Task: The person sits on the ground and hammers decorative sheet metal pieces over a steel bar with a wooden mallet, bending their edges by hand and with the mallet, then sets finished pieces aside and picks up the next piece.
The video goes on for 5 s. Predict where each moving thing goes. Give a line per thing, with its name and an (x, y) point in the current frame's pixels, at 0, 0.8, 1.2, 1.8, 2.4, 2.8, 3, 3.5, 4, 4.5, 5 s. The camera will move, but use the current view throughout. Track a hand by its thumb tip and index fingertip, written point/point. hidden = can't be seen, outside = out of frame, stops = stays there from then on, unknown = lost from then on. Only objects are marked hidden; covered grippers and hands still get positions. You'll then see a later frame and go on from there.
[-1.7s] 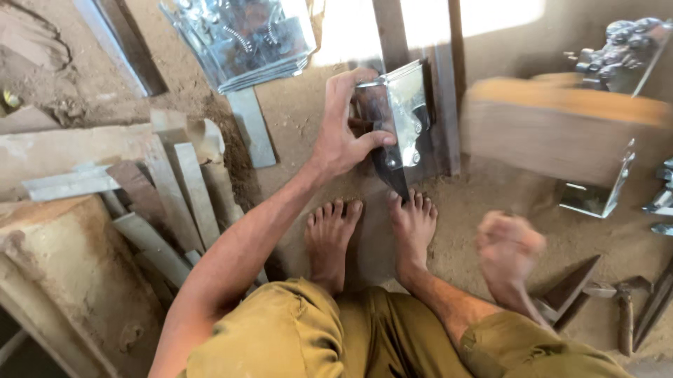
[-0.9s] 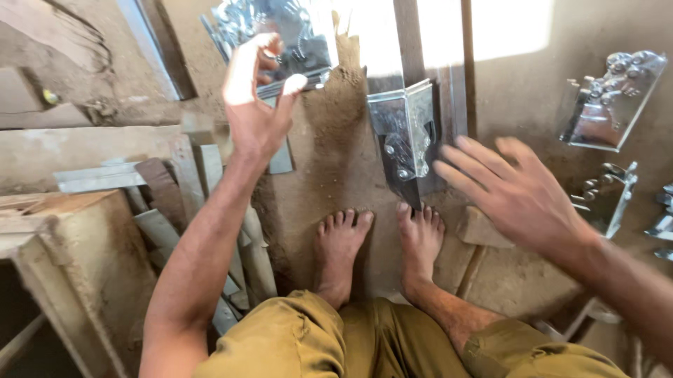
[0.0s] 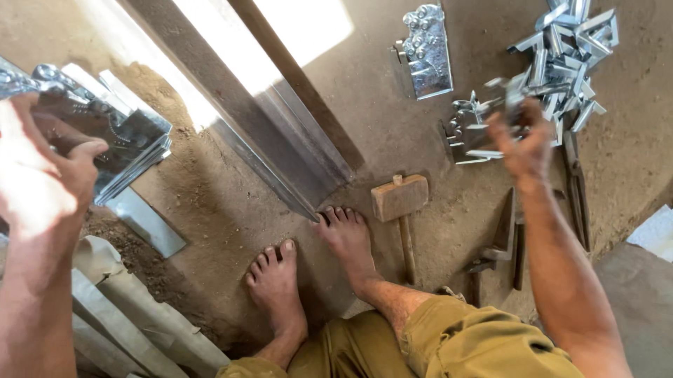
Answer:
embossed sheet metal piece: (507, 110) (447, 146) stops
embossed sheet metal piece: (95, 126) (9, 164) (246, 178) (231, 163) (233, 160) (237, 158) (235, 161) (234, 159) (227, 167) (230, 161) (221, 206)
left hand: (98, 137)/(29, 99) (87, 161)/(73, 165) (208, 133)/(211, 134) (266, 194)/(197, 158) (263, 188)/(192, 150) (263, 181)/(220, 152) (266, 182)/(230, 154) (268, 180)/(236, 152) (269, 178)/(238, 150) (272, 182)/(245, 158) (270, 195)/(263, 191)
right hand: (481, 117)/(508, 105) (333, 181)/(326, 149) (310, 165)/(298, 126) (291, 164)/(291, 112) (292, 164)/(283, 124) (301, 159)/(282, 114) (292, 158)/(279, 113) (271, 132)/(277, 67) (236, 128)/(233, 103) (232, 128)/(237, 106) (263, 194)/(274, 167)

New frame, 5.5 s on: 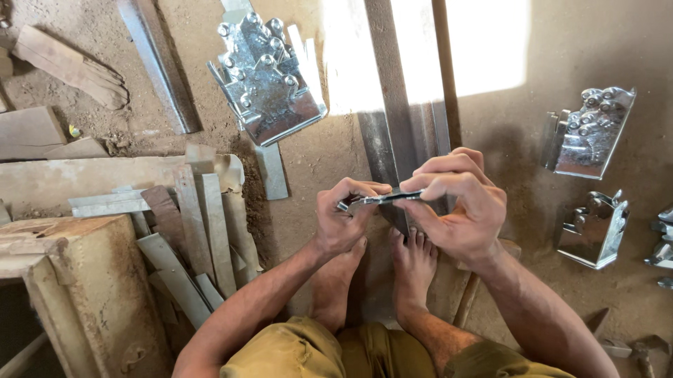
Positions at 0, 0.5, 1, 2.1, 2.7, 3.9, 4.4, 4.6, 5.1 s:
wooden mallet: (486, 260) (486, 260) (486, 260) (486, 260) (486, 260) (486, 260) (485, 254) (516, 238) (533, 151)
embossed sheet metal piece: (385, 197) (395, 155) stops
left hand: (379, 198)/(375, 194) (386, 181)/(371, 170) (389, 180)/(373, 168) (391, 177)/(375, 162) (381, 140)/(354, 119) (392, 117)/(386, 118) (401, 184)/(374, 116) (395, 185)/(374, 117) (397, 186)/(379, 119)
right hand: (399, 204)/(423, 195) (386, 124)/(395, 118) (385, 125)/(398, 111) (380, 128)/(392, 98) (384, 125)/(392, 100) (429, 130)/(437, 120) (422, 253)/(427, 250) (487, 288)/(501, 285) (483, 236)/(467, 246)

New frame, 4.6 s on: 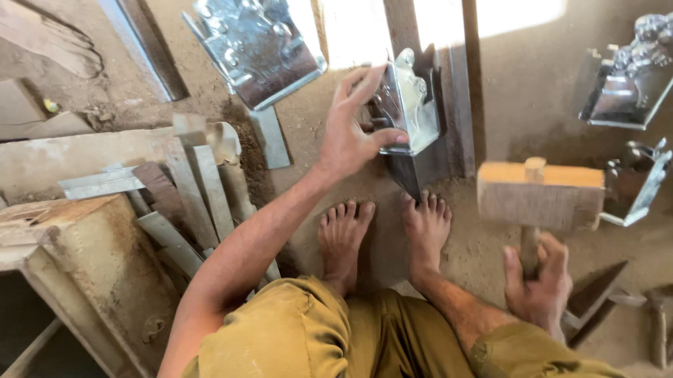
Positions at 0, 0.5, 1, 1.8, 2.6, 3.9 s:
wooden mallet: (539, 197) (573, 97) (454, 93) (590, 50) (585, 139) (639, 122)
left hand: (405, 144)/(380, 66) (407, 145)/(386, 67) (407, 146)/(382, 66) (420, 129)/(371, 54) (412, 147)/(386, 70) (414, 142)/(387, 73)
right hand: (503, 248)/(518, 244) (504, 198)/(484, 207) (488, 178)/(480, 190) (520, 155)/(496, 180) (517, 221)/(496, 226) (416, 200)/(415, 185)

